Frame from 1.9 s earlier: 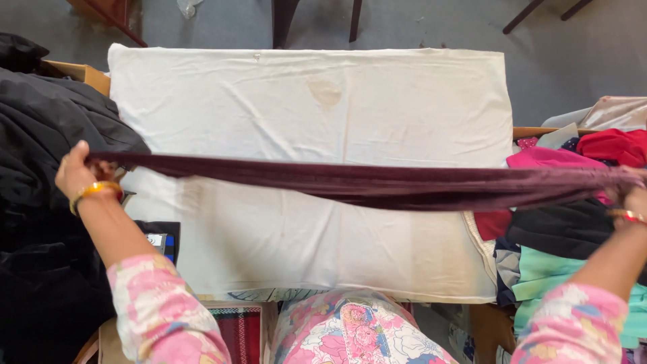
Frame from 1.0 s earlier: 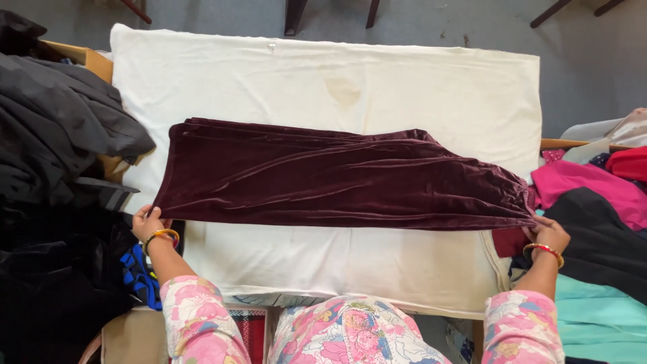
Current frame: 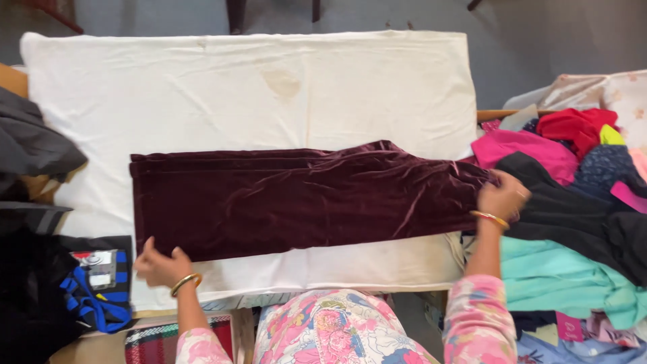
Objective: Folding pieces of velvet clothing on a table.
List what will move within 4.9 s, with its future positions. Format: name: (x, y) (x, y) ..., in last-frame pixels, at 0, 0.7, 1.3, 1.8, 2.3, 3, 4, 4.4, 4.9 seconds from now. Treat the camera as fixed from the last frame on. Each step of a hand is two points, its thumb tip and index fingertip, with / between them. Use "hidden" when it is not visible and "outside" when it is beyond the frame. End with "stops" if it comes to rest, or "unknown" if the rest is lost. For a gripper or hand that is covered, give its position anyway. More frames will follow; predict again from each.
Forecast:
maroon velvet trousers: (315, 200) (315, 214) (327, 212) (331, 208) (335, 209) (327, 202) (307, 203) (318, 203) (332, 208)
left hand: (179, 250)/(154, 241) (361, 186)/(369, 174) (287, 178)/(288, 176) (219, 180)/(214, 175) (174, 180)/(170, 177) (163, 185)/(154, 181) (109, 265)/(107, 267) (136, 241)/(140, 239) (148, 209)/(146, 208)
right hand: (491, 182)/(491, 174) (393, 165)/(391, 166) (404, 149)/(400, 153) (397, 154)/(403, 152) (408, 156)/(419, 157) (414, 162)/(418, 149) (415, 160)/(413, 158) (413, 173)/(408, 170) (421, 167)/(418, 166)

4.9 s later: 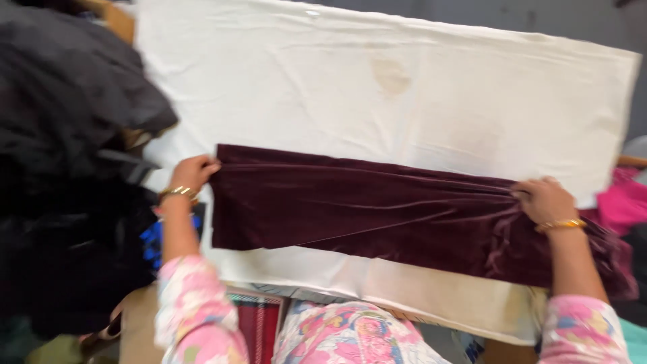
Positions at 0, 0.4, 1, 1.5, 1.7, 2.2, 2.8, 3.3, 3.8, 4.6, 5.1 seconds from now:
maroon velvet trousers: (404, 214) (401, 209) (401, 213) (402, 210) (403, 208) (405, 206) (398, 206) (384, 178) (464, 41) (367, 145) (367, 125)
left hand: (217, 169)/(215, 167) (236, 191)/(238, 188) (230, 156)/(230, 152) (230, 150)/(233, 150) (226, 153)/(228, 152) (232, 144)/(236, 144) (183, 156)/(185, 149) (154, 127)/(163, 124) (103, 17)/(110, 14) (190, 176)/(182, 164) (159, 144)/(143, 127)
right hand: (518, 193)/(514, 190) (521, 189)/(524, 191) (522, 186)/(526, 184) (526, 187)/(529, 185) (528, 190)/(531, 187) (526, 193)/(529, 189) (556, 200)/(567, 185) (590, 173)/(593, 173) outside (470, 201)/(467, 193) (540, 164)/(545, 162)

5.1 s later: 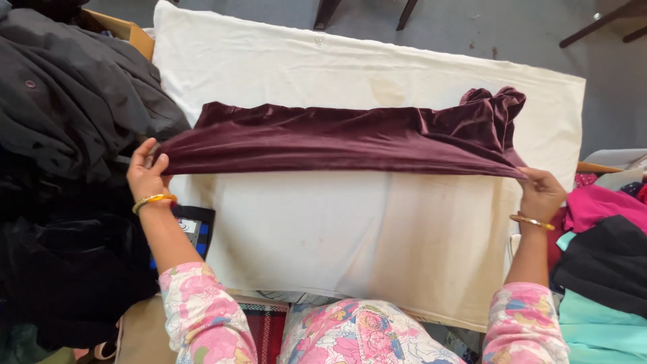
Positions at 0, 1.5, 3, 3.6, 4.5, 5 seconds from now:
maroon velvet trousers: (364, 140) (339, 158) (390, 158) (366, 156) (385, 153) (390, 154)
left hand: (169, 158)/(154, 142) (467, 102)/(449, 97) (506, 126)/(524, 110) (484, 199)/(499, 193) (497, 158)/(508, 158) (516, 150)/(530, 144)
right hand: (516, 173)/(521, 171) (482, 103)/(498, 93) (502, 158)/(527, 139) (489, 196)/(504, 179) (513, 189)/(518, 173) (512, 183)/(518, 178)

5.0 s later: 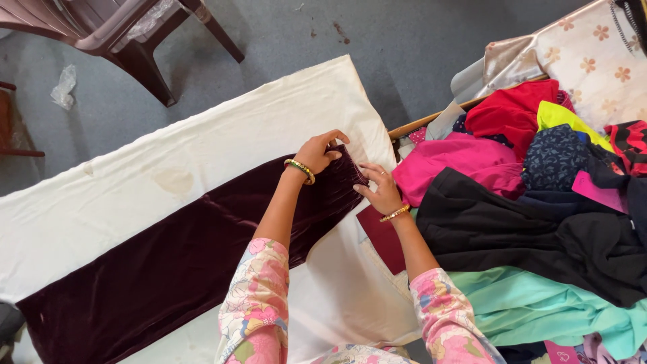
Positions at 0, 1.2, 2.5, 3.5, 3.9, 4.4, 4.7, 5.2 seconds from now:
maroon velvet trousers: (200, 253) (202, 250) (200, 260) (186, 264) (194, 259) (197, 255) (196, 260) (197, 261)
left hand: (337, 155)/(344, 142) (322, 239)/(323, 235) (275, 271)/(276, 272) (300, 248)/(299, 241) (298, 249)/(296, 237) (308, 252)/(308, 238) (300, 282)/(302, 273) (240, 296)/(236, 283)
right hand: (354, 187)/(360, 176) (359, 172)/(369, 164) (298, 256)/(292, 243) (275, 274)/(274, 273) (354, 177)/(371, 163) (365, 168)/(377, 159) (371, 169)/(378, 159) (321, 219)/(317, 209)

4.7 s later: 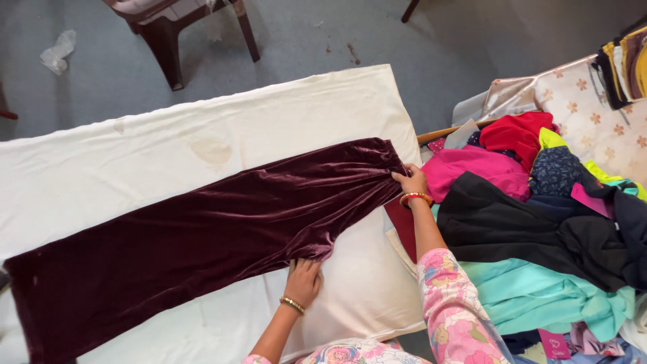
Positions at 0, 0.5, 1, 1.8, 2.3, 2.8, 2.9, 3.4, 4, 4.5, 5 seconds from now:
maroon velvet trousers: (207, 241) (220, 237) (237, 229) (239, 228) (234, 228) (222, 231) (221, 232) (227, 227) (234, 224) (227, 230) (200, 252)
left hand: (316, 274)/(317, 265) (256, 281)/(255, 267) (158, 309)/(144, 308) (118, 314)/(110, 336) (117, 315)/(101, 334) (254, 237)/(252, 229) (273, 216)/(273, 209) (286, 154)/(285, 155) (332, 177)/(326, 154) (324, 199)/(318, 186) (264, 207)/(285, 193)
right hand: (392, 173)/(398, 166) (355, 208)/(355, 197) (328, 249)/(328, 242) (340, 247)/(335, 243) (350, 249)/(346, 239) (379, 178)/(382, 170) (384, 161)/(390, 149) (387, 157)/(398, 152) (366, 164)/(372, 138) (387, 171)/(405, 153) (304, 219)/(312, 198)

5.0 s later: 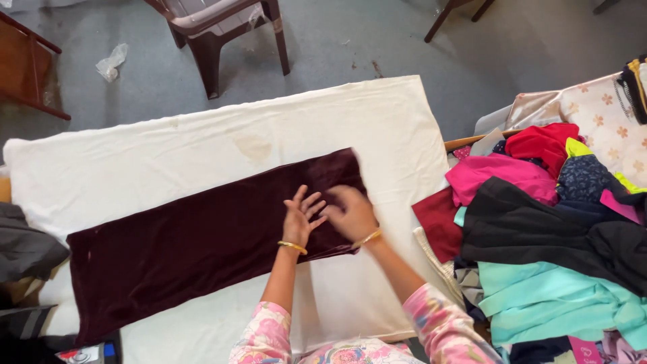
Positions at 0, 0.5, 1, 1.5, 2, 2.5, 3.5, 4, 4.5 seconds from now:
maroon velvet trousers: (231, 233) (228, 239) (224, 236) (227, 231) (231, 229) (225, 233) (205, 247) (200, 248) (207, 239)
left hand: (288, 198)/(307, 188) (282, 215)/(268, 191) (275, 185)/(269, 173) (337, 157)/(331, 147) (342, 177)/(343, 168) (285, 205)/(270, 192) (172, 254)/(159, 238) (132, 269)/(121, 257) (136, 267)/(119, 267)
right hand: (327, 209)/(335, 190) (327, 246)/(328, 231) (349, 234)/(356, 220) (351, 231)/(359, 229) (350, 239)/(357, 220) (329, 250)/(329, 227) (292, 251)/(287, 233) (286, 252)/(279, 235) (284, 232)/(296, 209)

